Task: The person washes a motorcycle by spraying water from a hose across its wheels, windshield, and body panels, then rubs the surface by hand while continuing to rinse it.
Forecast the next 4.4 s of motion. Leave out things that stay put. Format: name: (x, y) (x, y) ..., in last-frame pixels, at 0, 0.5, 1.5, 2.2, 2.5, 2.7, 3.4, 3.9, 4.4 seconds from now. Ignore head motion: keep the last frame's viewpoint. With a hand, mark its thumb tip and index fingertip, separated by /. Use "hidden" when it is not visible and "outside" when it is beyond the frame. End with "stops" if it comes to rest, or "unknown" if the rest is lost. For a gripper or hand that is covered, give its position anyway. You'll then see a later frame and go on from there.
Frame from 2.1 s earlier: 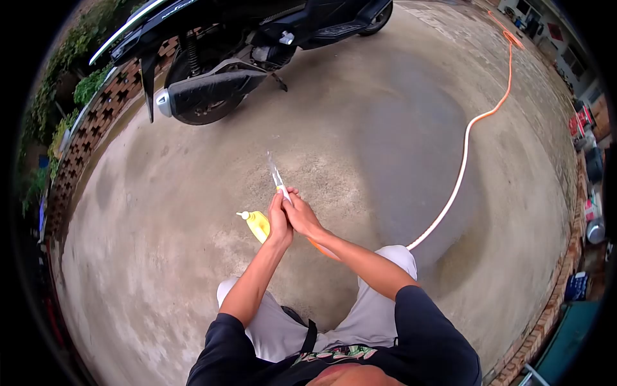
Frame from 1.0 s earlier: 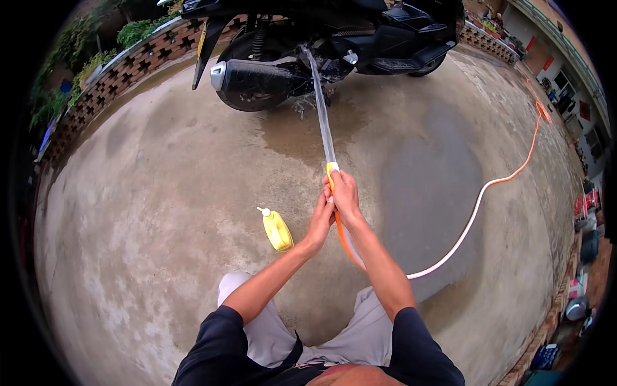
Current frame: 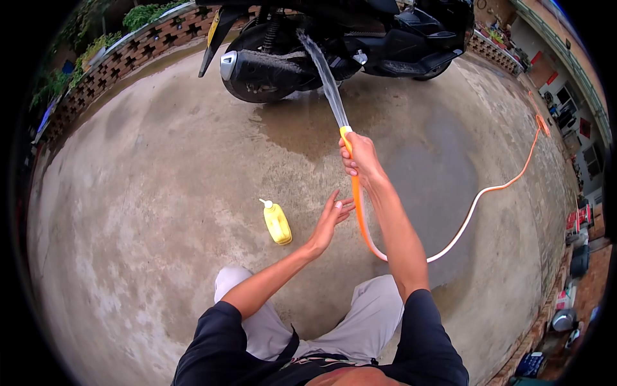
orange and white garden hose: (356, 188) (358, 163) (351, 128) (329, 129) (315, 121) (317, 123) (379, 184) (456, 151) (531, 101)
left hand: (339, 201)/(340, 191) (331, 217)/(326, 205) outside/(274, 376) outside/(280, 376) outside/(273, 377) outside/(268, 375) outside/(288, 376) outside unknown
right hand: (348, 135)/(344, 144) (348, 107)/(344, 118) (319, 60)/(314, 79) (310, 63)/(305, 79) (298, 59)/(292, 73) (305, 59)/(299, 74) (357, 116)/(351, 134) (388, 63)/(388, 85) (445, 8)/(450, 24)

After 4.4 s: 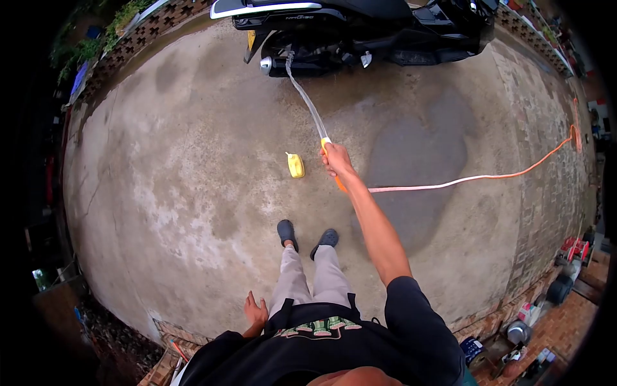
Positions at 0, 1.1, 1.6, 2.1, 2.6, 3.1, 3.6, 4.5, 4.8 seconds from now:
orange and white garden hose: (338, 181) (363, 173) (361, 174) (360, 171) (363, 165) (376, 172) (346, 169) (351, 180) (384, 191)
left hand: (265, 299)/(251, 290) (274, 296)/(261, 288) (273, 298)/(261, 291) (271, 295)/(260, 288) (271, 294)/(260, 286) (261, 305)/(249, 299) (259, 298)/(249, 292) (228, 272)/(222, 264) (245, 288)/(236, 282)
right hand: (326, 145)/(323, 154) (364, 132)/(358, 140) (360, 137)/(355, 143) (360, 132)/(354, 139) (367, 127)/(361, 132) (375, 132)/(369, 139) (345, 130)/(340, 136) (358, 140)/(351, 146) (397, 148)/(388, 154)

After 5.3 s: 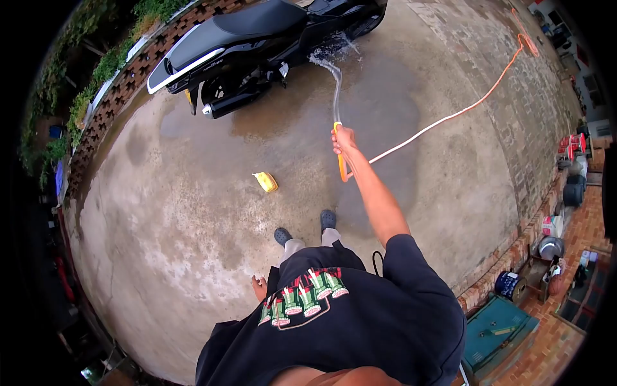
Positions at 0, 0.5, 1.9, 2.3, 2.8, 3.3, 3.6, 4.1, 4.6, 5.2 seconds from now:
orange and white garden hose: (341, 162) (348, 158) (362, 113) (361, 115) (362, 116) (358, 124) (339, 143) (328, 155) (288, 167) (283, 171)
left hand: (263, 275)/(254, 274) (266, 276)/(256, 273) (272, 265)/(262, 264) (271, 262)/(262, 261) (272, 262)/(262, 262) (273, 263)/(264, 263) (273, 261)/(264, 260) (266, 269)/(257, 268) (266, 274)/(258, 273) (273, 276)/(264, 273)
right hand: (342, 126)/(336, 131) (351, 120)/(345, 126) (353, 70)/(350, 78) (353, 72)/(349, 81) (353, 75)/(351, 82) (349, 82)/(347, 90) (324, 101)/(320, 109) (310, 110)/(307, 120) (256, 136)/(258, 146) (258, 148)/(262, 158)

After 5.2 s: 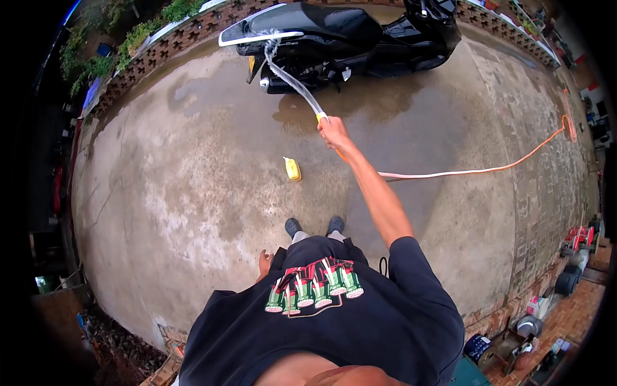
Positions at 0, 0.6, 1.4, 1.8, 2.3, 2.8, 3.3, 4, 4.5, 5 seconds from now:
orange and white garden hose: (335, 150) (363, 190) (391, 264) (440, 253) (439, 235) (361, 167) (328, 115) (300, 110) stops
left hand: (273, 252)/(265, 248) (285, 265)/(276, 261) (397, 270)/(392, 255) (446, 262)/(442, 260) (446, 244)/(443, 246) (367, 178)/(368, 185) (329, 121)/(332, 127) (300, 120)/(298, 117) stops
right hand: (322, 122)/(322, 131) (359, 155)/(355, 163) (388, 239)/(385, 244) (441, 225)/(438, 232) (432, 202)/(429, 209) (355, 139)/(353, 144) (322, 95)/(321, 99) (302, 90)/(299, 92) stops

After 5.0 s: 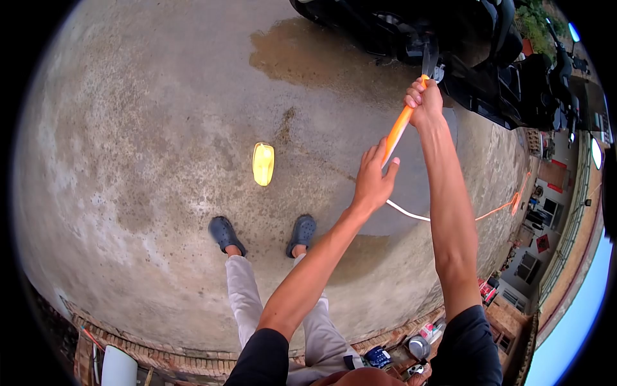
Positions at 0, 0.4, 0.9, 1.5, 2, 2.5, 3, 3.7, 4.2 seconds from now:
orange and white garden hose: (399, 126) (393, 135) (377, 147) (403, 144) (381, 130) (376, 130) (365, 142) (390, 196) (448, 251)
left hand: (396, 160)/(387, 137) (389, 168)/(380, 144) (375, 181)/(367, 158) (403, 183)/(388, 154) (385, 167)/(367, 140) (383, 165)/(364, 139) (371, 177)/(354, 148) (390, 212)/(388, 205) (442, 264)/(443, 262)
right hand: (425, 79)/(420, 80) (421, 84)/(413, 86) (400, 98)/(392, 100) (429, 87)/(420, 90) (407, 80)/(398, 80) (400, 81)/(391, 82) (388, 91)/(379, 93) (406, 139)/(398, 144) (473, 191)/(465, 200)

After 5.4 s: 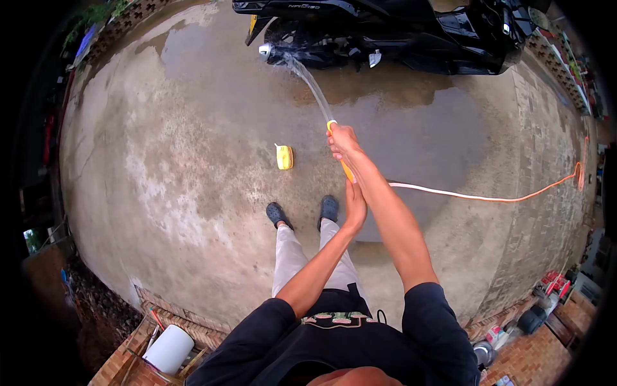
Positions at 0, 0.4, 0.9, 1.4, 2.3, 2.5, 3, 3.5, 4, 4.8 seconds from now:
orange and white garden hose: (347, 170) (368, 181) (385, 193) (389, 251) (358, 296) (359, 296) (401, 306) (478, 310) (527, 288) (565, 234)
left hand: (355, 178)/(358, 171) (375, 193)/(380, 188) (390, 204)/(396, 211) (392, 265)/(396, 270) (360, 307)/(366, 308) (362, 307)/(368, 307) (398, 315)/(396, 315) (473, 316)/(466, 316) (524, 294)/(519, 294) (565, 242)/(561, 244)
right hand: (332, 125)/(330, 135) (353, 134)/(351, 145) (381, 141)/(377, 151) (395, 203)/(388, 211) (356, 256)/(352, 263) (357, 257)/(352, 264) (418, 273)/(411, 279) (502, 286)/(497, 291) (543, 264)/(540, 268) (573, 208)/(572, 212)

